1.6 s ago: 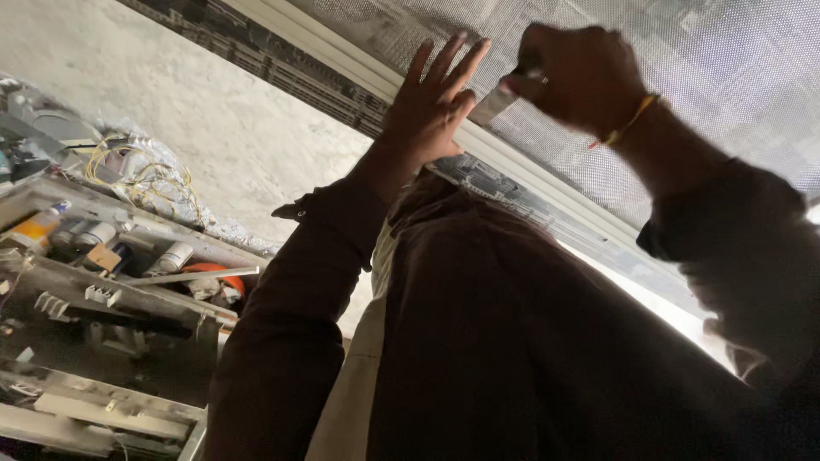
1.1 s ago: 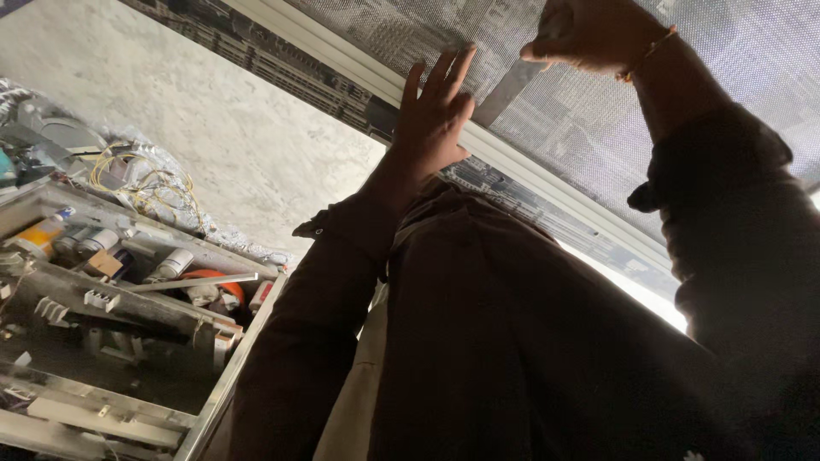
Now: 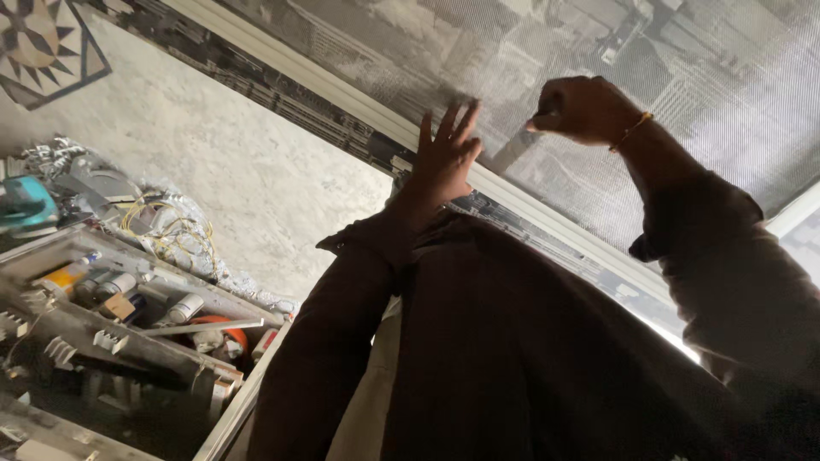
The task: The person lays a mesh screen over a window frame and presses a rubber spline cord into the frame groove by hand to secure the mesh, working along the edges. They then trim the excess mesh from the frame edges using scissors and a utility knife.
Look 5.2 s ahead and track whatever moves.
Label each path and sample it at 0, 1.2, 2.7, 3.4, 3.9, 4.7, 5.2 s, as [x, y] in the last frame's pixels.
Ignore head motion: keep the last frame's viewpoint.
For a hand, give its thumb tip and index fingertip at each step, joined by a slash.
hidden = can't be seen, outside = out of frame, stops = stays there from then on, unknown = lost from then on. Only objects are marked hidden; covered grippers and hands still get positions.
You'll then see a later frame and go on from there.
metal try square: [523, 141] [524, 76] [418, 70] [418, 70] [418, 70] [418, 70] [414, 16]
left hand: [469, 180]/[469, 152] [389, 116]/[352, 55] [323, 103]/[304, 55] [317, 98]/[308, 52] [321, 104]/[313, 63] [291, 19]/outside [319, 33]/[256, 3]
right hand: [525, 131]/[543, 119] [520, 76]/[534, 62] unknown

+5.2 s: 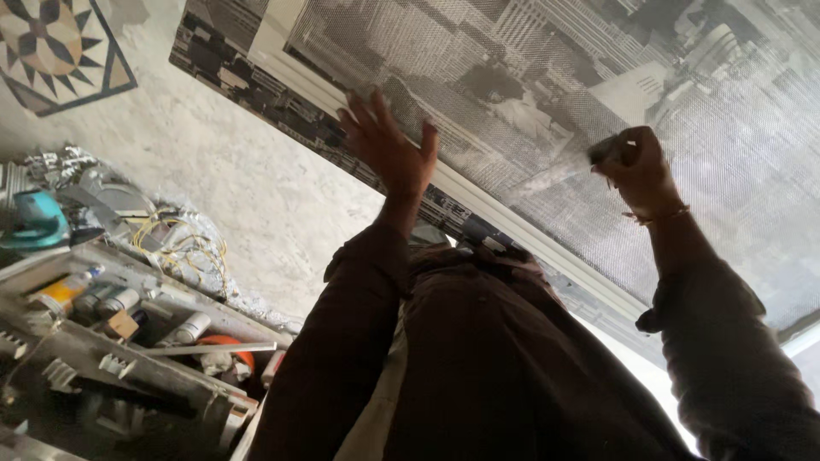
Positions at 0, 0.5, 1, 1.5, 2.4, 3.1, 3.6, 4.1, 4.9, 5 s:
metal try square: [583, 161] [494, 110] [478, 124] [489, 163] [541, 167] [606, 139] [620, 145] stops
left hand: [424, 118]/[371, 89] [418, 128]/[397, 94] [407, 134]/[402, 96] [406, 132]/[403, 96] [474, 227]/[478, 188] [461, 212]/[467, 179] [462, 218]/[475, 179] [466, 211]/[477, 193] [477, 211]/[491, 194] [478, 212]/[494, 193]
right hand: [595, 164]/[607, 146] [524, 102]/[526, 104] [479, 137]/[488, 132] [507, 147]/[516, 144] [555, 155]/[561, 154] [621, 143]/[634, 133] [475, 228]/[495, 202] [471, 225]/[492, 203] [479, 230]/[502, 205] [480, 232]/[503, 207]

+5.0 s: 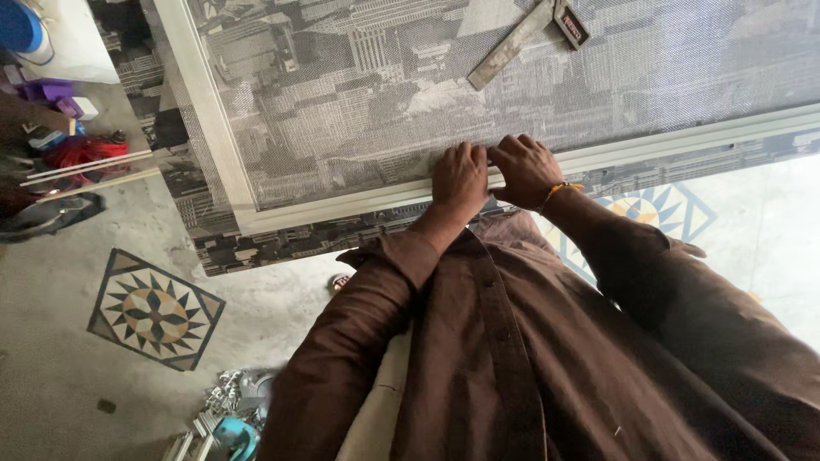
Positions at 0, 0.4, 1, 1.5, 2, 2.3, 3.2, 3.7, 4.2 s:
metal try square: [523, 33] [523, 33] [523, 33] [515, 27] [371, 62] [317, 90] [290, 173] [308, 160] [343, 177]
left hand: [482, 181]/[477, 157] [473, 186]/[471, 157] [424, 201]/[409, 181] [391, 188]/[357, 171] [303, 184]/[264, 200] [297, 183]/[251, 210] [286, 194]/[243, 210] [288, 199]/[245, 210] [286, 202]/[242, 211]
right hand: [495, 194]/[493, 160] [495, 195]/[493, 156] [527, 178]/[531, 142] [547, 23]/outside [409, 49]/[397, 41] [347, 65]/[345, 66] [305, 156]/[307, 141] [330, 149]/[336, 137] [367, 156]/[373, 147]

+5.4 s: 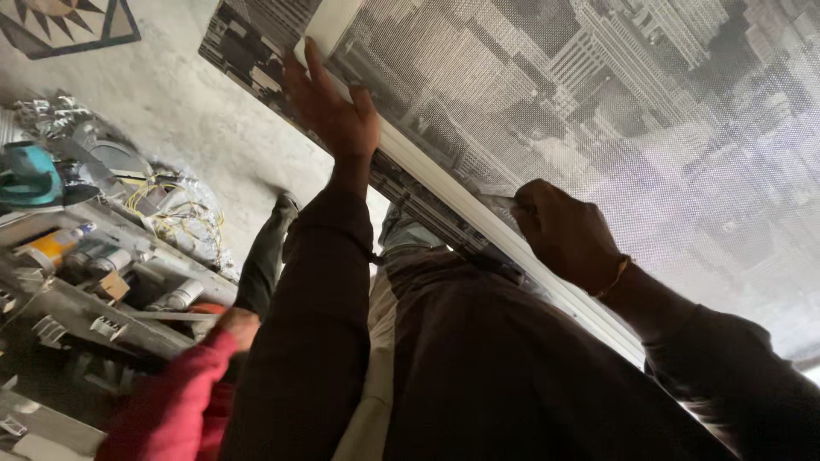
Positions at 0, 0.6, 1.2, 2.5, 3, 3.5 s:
metal try square: [505, 202] [436, 67] [407, 42] [395, 110] [588, 268] [621, 449]
left hand: [351, 83]/[305, 44] [352, 82]/[310, 49] [337, 57]/[298, 36] [337, 60]/[298, 36] [339, 66]/[283, 29] [404, 115]/[350, 54]
right hand: [518, 193]/[530, 192] [458, 50]/[468, 48] [427, 17]/outside [404, 103]/[416, 95] [605, 282]/[603, 284] outside/[607, 460]

